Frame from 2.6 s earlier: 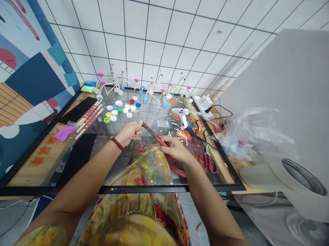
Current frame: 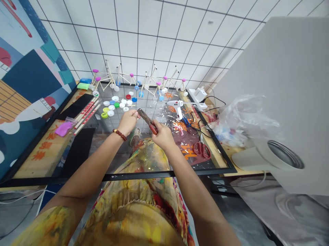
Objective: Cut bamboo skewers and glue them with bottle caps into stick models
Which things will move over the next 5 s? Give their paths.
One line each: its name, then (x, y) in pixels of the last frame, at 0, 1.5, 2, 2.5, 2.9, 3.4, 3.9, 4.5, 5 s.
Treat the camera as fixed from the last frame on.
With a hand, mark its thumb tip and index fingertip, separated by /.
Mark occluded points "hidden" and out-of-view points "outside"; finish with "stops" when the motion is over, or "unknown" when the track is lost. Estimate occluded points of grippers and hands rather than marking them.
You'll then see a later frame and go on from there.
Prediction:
red-handled pliers: (148, 121) (144, 122) (140, 120) (144, 120) (145, 122) (142, 122) (143, 121) (152, 112) (158, 124)
short bamboo skewer piece: hidden hidden hidden hidden hidden hidden hidden (139, 110) (136, 116)
left hand: (138, 114)/(139, 118) (136, 116)/(138, 121) (133, 114)/(135, 116) (137, 115)/(139, 118) (138, 118)/(139, 121) (136, 119)/(135, 122) (137, 117)/(137, 120) (139, 109)/(141, 111) (138, 112)/(138, 111)
right hand: (154, 132)/(152, 121) (154, 132)/(151, 125) (151, 130)/(148, 122) (156, 134)/(151, 129) (157, 134)/(152, 129) (153, 131)/(152, 126) (153, 131)/(153, 125) (163, 130)/(156, 122) (159, 131)/(165, 126)

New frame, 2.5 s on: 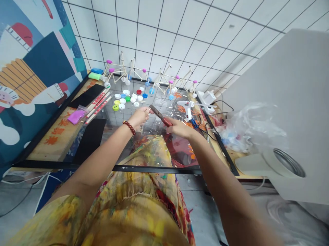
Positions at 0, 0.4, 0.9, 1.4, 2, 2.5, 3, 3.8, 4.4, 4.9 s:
red-handled pliers: (160, 115) (159, 118) (155, 117) (157, 118) (173, 107) (170, 120) (171, 118) (190, 120) stops
short bamboo skewer piece: hidden hidden hidden hidden (152, 105) (149, 111) (156, 114) (156, 117) stops
left hand: (149, 110)/(152, 114) (150, 113)/(152, 117) (147, 114)/(147, 117) (148, 112)/(149, 115) (153, 105)/(154, 107) (152, 107)/(152, 106) (158, 113)/(153, 111) (154, 116)/(155, 117) (150, 112)/(151, 113) (148, 116)/(148, 117)
right hand: (167, 131)/(162, 126) (167, 131)/(162, 126) (162, 128)/(161, 123) (162, 128)/(162, 122) (175, 128)/(168, 119) (168, 129)/(174, 124) (165, 126)/(170, 118) (158, 120)/(157, 122) (167, 117)/(161, 116) (158, 123)/(152, 121)

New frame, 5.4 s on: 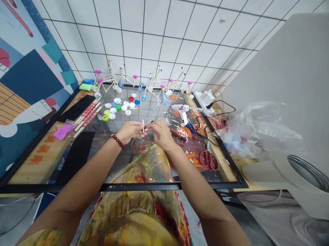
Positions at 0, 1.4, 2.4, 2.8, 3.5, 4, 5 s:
short bamboo skewer piece: (143, 126) (149, 130) (148, 130) (144, 121) stops
left hand: (148, 126)/(147, 128) (154, 133)/(151, 134) (154, 131)/(151, 133) (148, 124)/(146, 126) (144, 120)/(143, 122) (148, 126)/(146, 122) (148, 125)/(146, 126)

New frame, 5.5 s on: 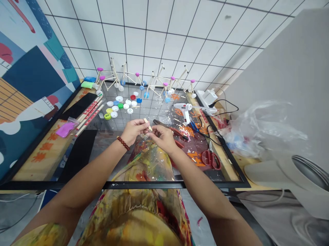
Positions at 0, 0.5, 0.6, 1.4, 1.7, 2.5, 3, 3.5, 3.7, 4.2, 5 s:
red-handled pliers: (168, 128) (168, 128) (168, 128) (168, 128) (168, 128) (168, 128) (164, 129) (162, 124) (158, 128) (161, 130) (163, 131)
short bamboo skewer piece: (149, 126) (153, 132) (154, 127) (154, 128) (153, 134) (153, 135) (144, 120) (142, 117) (144, 119) (146, 126) (147, 129)
short bamboo skewer piece: (146, 122) (151, 127) (152, 127) (152, 129) (152, 134) (152, 135) (144, 120) (142, 117) (144, 119) (145, 127) (146, 130)
left hand: (152, 124)/(149, 125) (150, 133)/(153, 134) (152, 130)/(153, 133) (157, 129)/(156, 132) (158, 132)/(157, 135) (161, 132)/(158, 136) (148, 121)/(149, 124) (146, 120)/(148, 120) (147, 122)/(149, 124) (151, 126)/(151, 128) (151, 130)/(152, 132)
right hand: (148, 133)/(148, 131) (153, 133)/(153, 135) (153, 130)/(153, 129) (154, 127)/(154, 129) (154, 128)/(155, 130) (153, 128)/(155, 130) (169, 139)/(171, 137) (163, 138)/(162, 138) (164, 143)/(159, 139) (165, 143)/(161, 140) (170, 145)/(168, 144)

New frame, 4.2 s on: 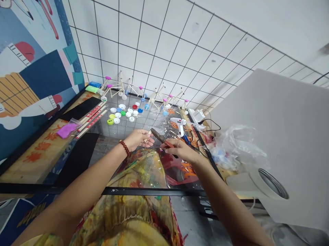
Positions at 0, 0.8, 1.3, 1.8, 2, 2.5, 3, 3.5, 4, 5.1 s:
right hand: (165, 151)/(161, 149) (169, 154)/(167, 152) (169, 153)/(163, 148) (165, 149)/(162, 147) (164, 149)/(160, 145) (162, 148)/(160, 143) (161, 148)/(160, 141) (169, 152)/(162, 145) (166, 154)/(160, 141) unknown

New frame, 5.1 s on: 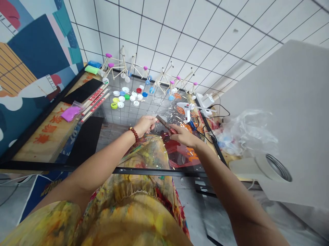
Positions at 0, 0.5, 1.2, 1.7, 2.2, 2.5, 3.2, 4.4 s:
red-handled pliers: hidden (166, 125) (172, 117) (171, 123) (173, 123) (172, 118) (178, 120) (178, 120)
short bamboo skewer piece: (155, 120) (154, 119) (152, 113) (153, 116) (155, 118) (157, 119) (163, 130) (163, 120)
short bamboo skewer piece: hidden hidden (152, 113) (152, 116) (154, 118) (156, 119) (162, 130) (162, 120)
left hand: (156, 122)/(159, 123) (156, 123)/(156, 124) (153, 114)/(156, 115) (155, 116)/(156, 114) (159, 118)/(159, 116) (161, 119)/(160, 117) (170, 127)/(168, 130) (167, 123)/(167, 121)

